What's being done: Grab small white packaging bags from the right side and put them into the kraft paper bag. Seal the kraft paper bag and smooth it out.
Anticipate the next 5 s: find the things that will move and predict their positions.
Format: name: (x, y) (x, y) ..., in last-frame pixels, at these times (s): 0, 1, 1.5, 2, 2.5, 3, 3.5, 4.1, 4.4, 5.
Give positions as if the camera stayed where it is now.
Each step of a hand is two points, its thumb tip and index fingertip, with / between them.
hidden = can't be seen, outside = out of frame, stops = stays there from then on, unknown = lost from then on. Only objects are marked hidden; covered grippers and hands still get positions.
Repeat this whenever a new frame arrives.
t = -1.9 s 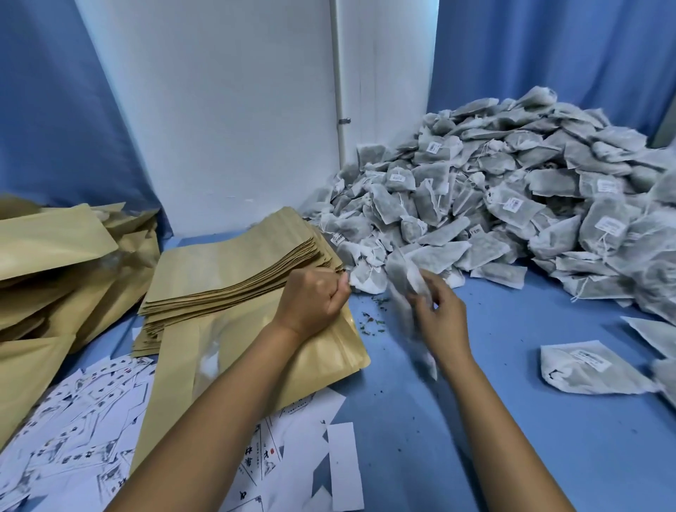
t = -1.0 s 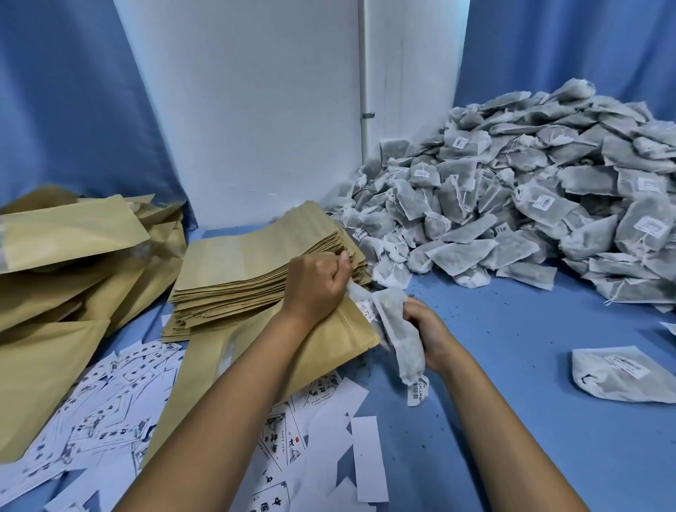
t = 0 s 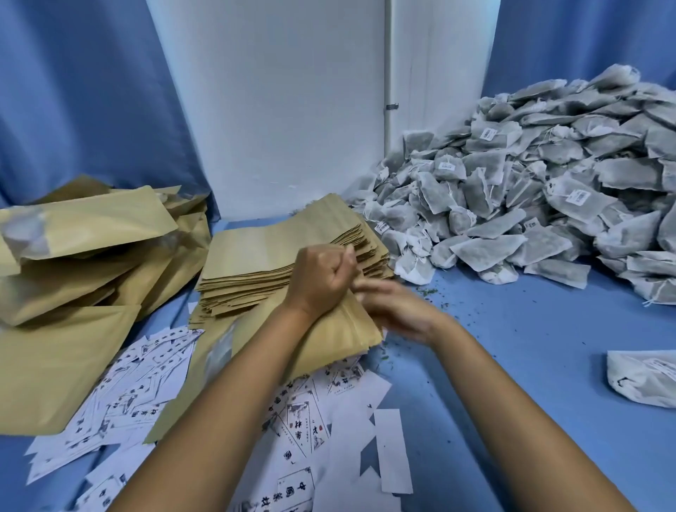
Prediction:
kraft paper bag with window: (264, 354) (273, 342) (276, 344) (278, 343) (297, 342) (294, 248) (311, 258) (308, 266) (307, 268) (300, 270)
white label card: hidden (384, 322) (404, 293) hidden hidden hidden hidden hidden hidden hidden
left hand: (345, 240)/(348, 273) (340, 224)/(332, 264) (347, 232)/(336, 272) (355, 237)/(350, 277) (388, 229)/(370, 270) (302, 239)/(268, 206) (324, 309)/(325, 305) (317, 319)/(316, 309) stops
right hand: (353, 302)/(344, 300) (377, 328)/(377, 326) (417, 290)/(421, 288) (351, 317)/(354, 324) (358, 251)/(349, 259) (374, 253)/(364, 241) (388, 274)/(389, 266) (386, 274)/(389, 276) (377, 277)/(380, 279) (361, 283)/(361, 286)

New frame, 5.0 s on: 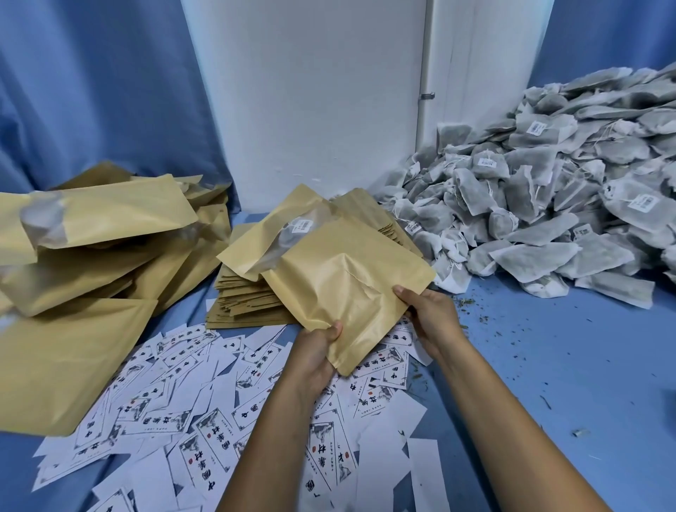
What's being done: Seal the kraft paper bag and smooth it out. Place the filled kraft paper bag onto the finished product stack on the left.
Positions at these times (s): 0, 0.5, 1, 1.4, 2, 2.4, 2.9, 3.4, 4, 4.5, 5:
kraft paper bag with window: (326, 272) (323, 273) (320, 272) (316, 272) (313, 271) (323, 272) (331, 273) (332, 277) (313, 241) (154, 172) (154, 172)
left hand: (343, 328)/(346, 320) (342, 323)/(344, 315) (339, 320)/(342, 313) (338, 320)/(344, 315) (336, 315)/(342, 310) (335, 324)/(338, 312) (334, 326)/(337, 316) (334, 329)/(335, 319) (252, 267)/(249, 259) outside/(29, 193) (221, 240)/(230, 255)
right hand: (393, 290)/(393, 293) (375, 301)/(376, 302) (363, 313)/(361, 309) (344, 334)/(345, 322) (332, 352)/(333, 338) (387, 300)/(392, 301) (402, 289)/(410, 292) (420, 281)/(416, 284) (366, 266)/(371, 244) (158, 177)/(164, 188) (211, 263)/(193, 252)

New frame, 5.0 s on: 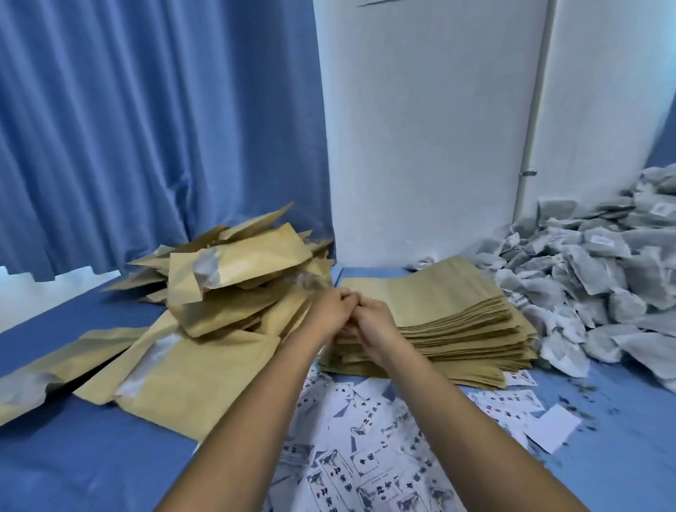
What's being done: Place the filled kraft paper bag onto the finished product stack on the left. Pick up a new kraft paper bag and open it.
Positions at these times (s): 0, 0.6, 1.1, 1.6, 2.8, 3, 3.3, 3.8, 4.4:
kraft paper bag with window: (423, 292) (423, 292) (423, 292) (423, 292) (423, 292) (423, 292) (423, 292) (423, 292) (414, 309)
heap of white sachets: hidden (667, 335) (646, 333) outside outside outside (669, 420) (665, 427) outside
left hand: (354, 295)/(360, 309) (618, 321)/(609, 308) (604, 311)/(573, 295) (652, 349)/(644, 354) outside (669, 334)/(665, 321) (585, 358)/(572, 334) (463, 336)/(453, 304) (435, 359)/(439, 338)
right hand: (345, 314)/(332, 303) (675, 357)/outside outside outside outside outside outside (642, 372)/(650, 367) (502, 353)/(512, 330)

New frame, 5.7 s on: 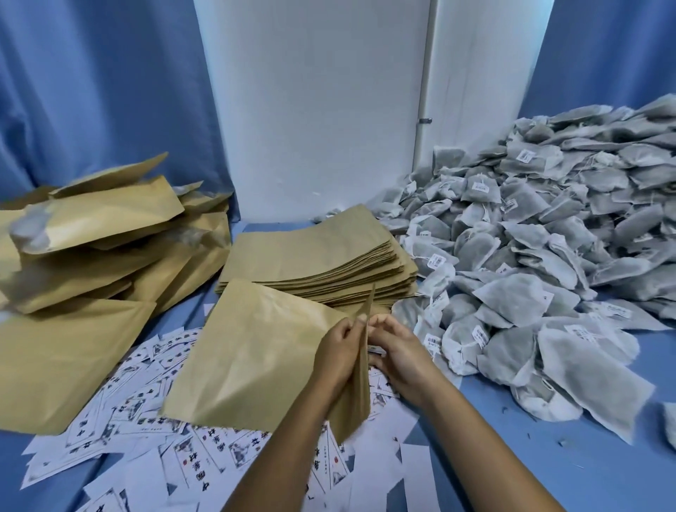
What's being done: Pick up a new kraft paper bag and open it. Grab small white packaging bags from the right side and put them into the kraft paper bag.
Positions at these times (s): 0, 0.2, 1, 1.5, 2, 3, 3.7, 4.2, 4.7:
kraft paper bag with window: (269, 359) (269, 361) (269, 357) (277, 359) (286, 351) (249, 403) (269, 373) (286, 370) (300, 350)
left hand: (362, 314)/(371, 331) (360, 310)/(373, 317) (361, 318)/(364, 330) (351, 309)/(352, 308) (337, 304)/(360, 293) (359, 325)/(356, 336) (329, 294)/(329, 329) (404, 294)/(390, 315) (406, 263)/(388, 284)
right hand: (363, 328)/(365, 326) (359, 322)/(359, 325) (363, 327)/(359, 325) (383, 314)/(376, 314) (367, 323)/(355, 321) (355, 341)/(367, 332) (398, 332)/(378, 330) (382, 342)/(368, 355) (386, 286)/(374, 297)

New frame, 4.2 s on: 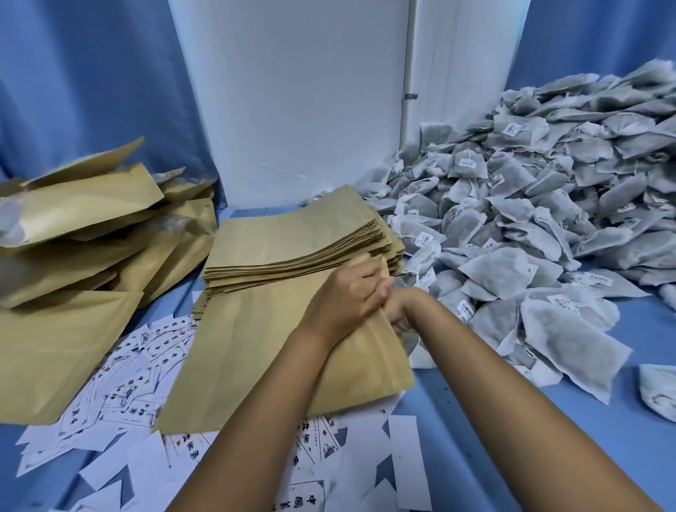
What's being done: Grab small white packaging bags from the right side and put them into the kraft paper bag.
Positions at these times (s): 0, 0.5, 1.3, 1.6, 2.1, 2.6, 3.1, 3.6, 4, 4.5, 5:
kraft paper bag with window: (280, 354) (298, 334) (300, 333) (290, 336) (301, 330) (300, 315) (294, 316) (291, 320) (310, 317) (315, 314) (301, 307)
bunch of white sachets: hidden hidden (451, 236) (415, 275) hidden hidden hidden hidden hidden hidden hidden
bunch of white sachets: hidden hidden (435, 336) (435, 336) (435, 336) (435, 336) (424, 328) (468, 268) hidden hidden hidden
white sachet: hidden hidden hidden hidden hidden hidden (463, 286) (463, 286) (463, 286) (463, 286) (456, 238)
left hand: (387, 271)/(375, 292) (388, 240)/(371, 262) (393, 242)/(377, 267) (380, 230)/(367, 258) (382, 232)/(371, 259) (392, 241)/(373, 265) (392, 243)/(373, 266) (376, 242)/(362, 266) (409, 245)/(386, 272) (417, 254)/(397, 276) (391, 235)/(373, 260)
right hand: (369, 320)/(355, 333) (371, 264)/(360, 276) (458, 246)/(454, 241) (407, 281)/(404, 280) (383, 267)/(374, 270) (423, 302)/(426, 296) (391, 330)/(379, 309) (456, 275)/(463, 243) (367, 296)/(357, 278) (413, 281)/(402, 275) (456, 262)/(462, 242)

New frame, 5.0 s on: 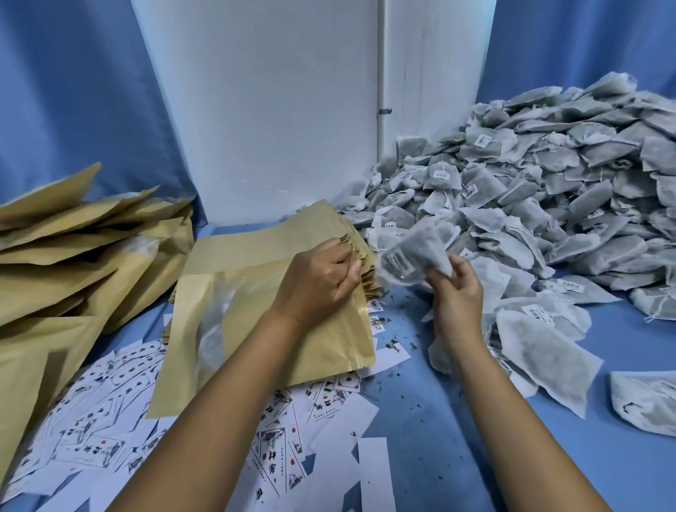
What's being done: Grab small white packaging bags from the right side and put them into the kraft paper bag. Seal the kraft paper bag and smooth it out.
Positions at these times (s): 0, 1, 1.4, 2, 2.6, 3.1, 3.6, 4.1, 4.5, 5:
kraft paper bag with window: (264, 329) (265, 332) (272, 333) (276, 323) (260, 329) (334, 247) (302, 267) (311, 263) stops
white label card: hidden (379, 331) (373, 284) hidden hidden hidden hidden hidden hidden hidden
left hand: (354, 252)/(338, 277) (350, 251)/(338, 283) (360, 253)/(347, 281) (353, 230)/(341, 264) (378, 266)/(359, 285) (286, 258)/(259, 251) (297, 319)/(286, 308) (304, 318)/(293, 306) (307, 318)/(295, 309) (309, 315)/(295, 305)
right hand: (425, 275)/(430, 256) (377, 343)/(376, 341) (367, 298)/(369, 301) (363, 284)/(361, 291) (342, 240)/(338, 267) (384, 253)/(382, 239) (386, 285)/(384, 291) (378, 290)/(377, 292) (373, 294)/(374, 292) (340, 315)/(342, 312)

